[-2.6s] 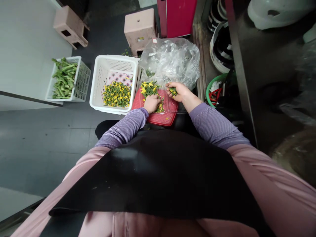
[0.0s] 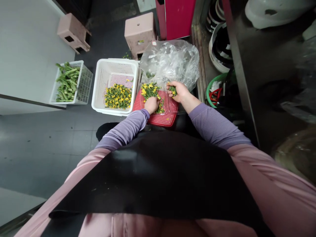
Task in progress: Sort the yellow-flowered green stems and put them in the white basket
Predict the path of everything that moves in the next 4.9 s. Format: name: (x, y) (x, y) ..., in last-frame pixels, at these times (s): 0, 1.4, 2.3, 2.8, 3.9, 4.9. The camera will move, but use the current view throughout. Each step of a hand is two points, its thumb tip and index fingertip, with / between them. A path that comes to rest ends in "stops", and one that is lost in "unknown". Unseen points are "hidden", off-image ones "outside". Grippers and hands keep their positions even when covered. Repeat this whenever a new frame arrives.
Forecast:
bunch of yellow-flowered green stems: (172, 90) (173, 92) (171, 91) (172, 92) (165, 100) (173, 89)
left hand: (160, 102)/(159, 104) (158, 95)/(159, 95) (150, 103)/(155, 100) (156, 99)/(155, 97) (153, 94)/(154, 95) (162, 108)/(164, 108)
right hand: (166, 83)/(168, 85) (164, 81)/(167, 85) (163, 91)/(165, 89) (164, 87)/(168, 85) (156, 99)/(156, 96) (166, 83)/(169, 82)

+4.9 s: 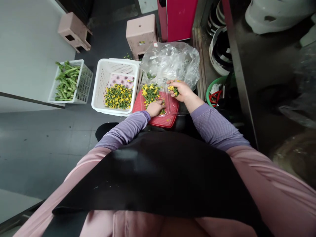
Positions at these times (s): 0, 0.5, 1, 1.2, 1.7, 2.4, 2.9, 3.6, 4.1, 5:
bunch of yellow-flowered green stems: (173, 90) (164, 101) (170, 90) (173, 90) (169, 96) (166, 99) (164, 98) (167, 100) (165, 102) (168, 99)
left hand: (161, 109)/(164, 109) (157, 98)/(157, 99) (158, 96)/(156, 104) (159, 102)/(158, 102) (153, 98)/(154, 99) (161, 95)/(159, 96) (158, 96)/(156, 98) (153, 104)/(153, 105) (158, 102)/(157, 103) (155, 102)/(154, 104)
right hand: (166, 84)/(169, 84) (155, 102)/(159, 100) (162, 90)/(165, 89) (164, 85)/(170, 84) (160, 93)/(166, 91) (160, 97)/(162, 96) (161, 101)/(162, 99) (161, 99)/(162, 98) (154, 96)/(161, 96) (159, 95)/(162, 94)

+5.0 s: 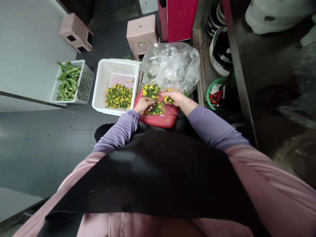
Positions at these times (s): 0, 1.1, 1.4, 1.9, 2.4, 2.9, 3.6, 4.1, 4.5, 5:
bunch of yellow-flowered green stems: (168, 99) (163, 101) (163, 102) (162, 103) (161, 100) (161, 101) (165, 95) (175, 89) (173, 90) (173, 92)
left hand: (155, 102)/(154, 104) (159, 101)/(154, 103) (159, 102)/(155, 103) (158, 102)/(156, 104) (156, 98)/(153, 101) (156, 102)/(154, 103) (159, 96)/(159, 101) (160, 101)/(159, 102) (162, 102)/(162, 101) (163, 103)/(163, 102)
right hand: (159, 95)/(162, 94) (153, 97)/(159, 95) (156, 96)/(159, 97) (154, 101)/(157, 98) (155, 102)/(157, 100) (158, 103)/(157, 102) (157, 91)/(161, 89) (166, 80)/(171, 83) (163, 84)/(169, 85) (164, 83)/(170, 84)

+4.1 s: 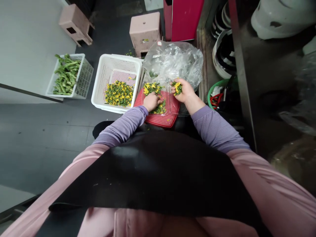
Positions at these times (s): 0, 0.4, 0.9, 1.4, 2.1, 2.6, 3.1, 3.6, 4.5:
bunch of yellow-flowered green stems: (177, 88) (175, 90) (175, 91) (171, 97) (174, 91) (168, 99) (164, 99) (170, 98) (166, 101)
left hand: (161, 100)/(160, 101) (163, 101)/(163, 100) (164, 103)/(164, 102) (158, 98)/(159, 100) (159, 99)/(159, 100) (156, 96)/(155, 97) (154, 99)/(153, 101) (156, 106)/(157, 106) (158, 96)/(158, 98)
right hand: (169, 79)/(174, 82) (165, 83)/(171, 84) (167, 82)/(173, 83) (162, 94)/(165, 93) (166, 84)/(169, 85) (160, 96)/(162, 95) (158, 99)/(159, 97) (161, 93)/(164, 92) (157, 101)/(161, 98)

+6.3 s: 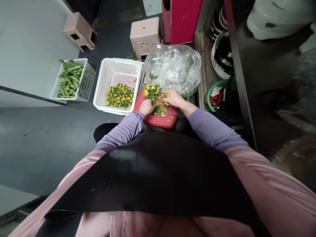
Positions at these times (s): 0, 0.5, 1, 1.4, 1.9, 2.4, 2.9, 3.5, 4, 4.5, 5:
bunch of yellow-flowered green stems: (166, 99) (164, 100) (172, 95) (165, 102) (166, 102) (171, 97) (174, 92) (167, 99) (166, 100) (167, 101) (169, 101)
left hand: (154, 106)/(154, 107) (154, 106)/(156, 107) (157, 100)/(158, 101) (162, 94)/(158, 97) (159, 102)/(157, 105) (161, 109)/(160, 112) (163, 93)/(164, 94) (158, 90)/(154, 92) (156, 97)/(153, 97) (160, 98)/(156, 99) (159, 101)/(158, 101)
right hand: (162, 100)/(161, 98) (161, 102)/(159, 99) (163, 86)/(167, 87) (155, 101)/(158, 99) (157, 96)/(160, 95) (163, 90)/(165, 91) (167, 86)/(169, 86) (158, 96)/(161, 94) (158, 100)/(158, 98) (159, 101)/(159, 100) (160, 103)/(161, 101)

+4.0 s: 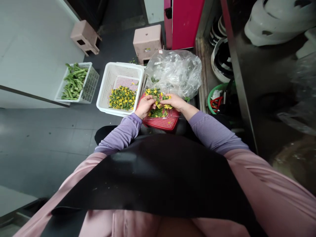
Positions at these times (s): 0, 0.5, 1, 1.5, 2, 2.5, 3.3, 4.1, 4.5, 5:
bunch of yellow-flowered green stems: (167, 103) (168, 103) (170, 103) (171, 101) (168, 102) (167, 103) (168, 102) (167, 103) (168, 106) (154, 102)
left hand: (157, 99)/(154, 100) (161, 100)/(157, 101) (161, 103)/(160, 103) (155, 103)/(153, 103) (158, 102)/(152, 105) (160, 99)/(157, 101) (158, 97)/(155, 99) (156, 104)/(156, 104) (157, 109)/(155, 110) (154, 113)/(158, 114)
right hand: (159, 102)/(160, 100) (160, 103)/(161, 102) (162, 105)/(162, 104) (162, 101)/(164, 99) (160, 101)/(161, 98) (158, 103)/(159, 99) (158, 102)/(160, 100) (160, 106)/(160, 101) (161, 110)/(159, 105) (147, 100)/(148, 98)

